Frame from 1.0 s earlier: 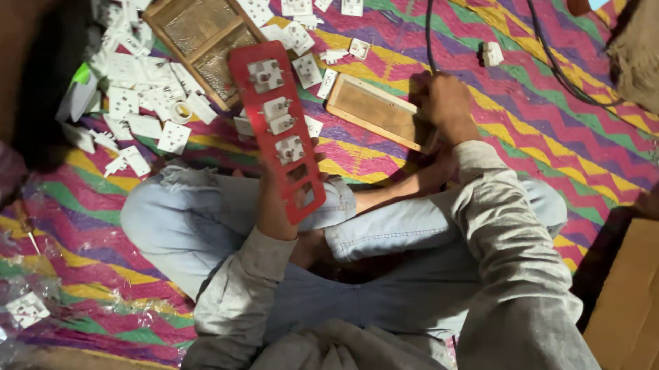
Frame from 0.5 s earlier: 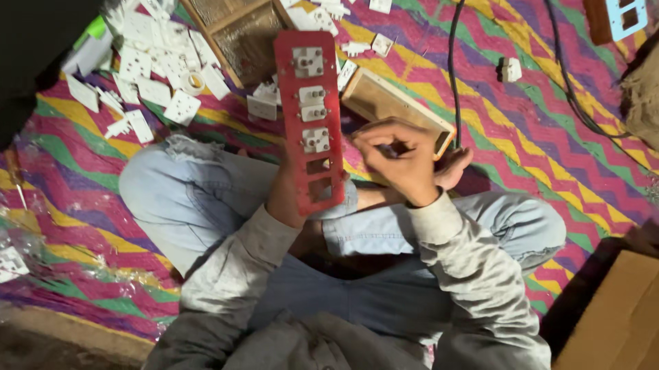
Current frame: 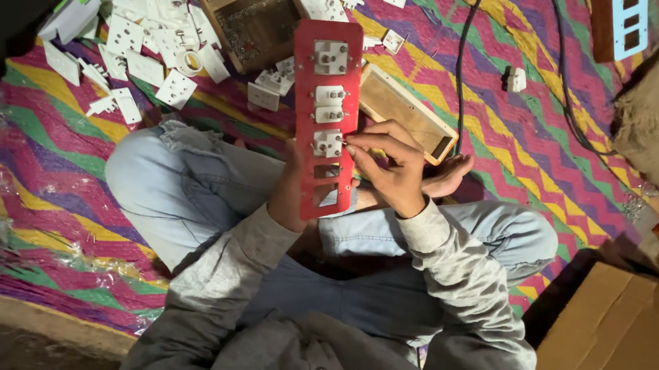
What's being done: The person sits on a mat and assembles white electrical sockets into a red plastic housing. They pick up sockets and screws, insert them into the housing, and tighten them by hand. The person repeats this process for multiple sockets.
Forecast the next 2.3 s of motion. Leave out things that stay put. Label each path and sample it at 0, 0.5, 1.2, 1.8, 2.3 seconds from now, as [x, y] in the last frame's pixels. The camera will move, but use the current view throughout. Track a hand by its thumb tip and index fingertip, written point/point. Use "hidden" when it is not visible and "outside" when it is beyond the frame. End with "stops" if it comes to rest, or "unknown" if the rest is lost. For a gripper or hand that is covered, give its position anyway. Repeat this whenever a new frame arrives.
left hand: [287, 140]/[336, 137] [289, 141]/[335, 134] [289, 141]/[334, 136] [282, 139]/[326, 123] [279, 140]/[327, 129]
right hand: [351, 150]/[352, 137] [351, 151]/[354, 138] [349, 152]/[354, 139] [340, 166]/[343, 141] [344, 162]/[347, 152]

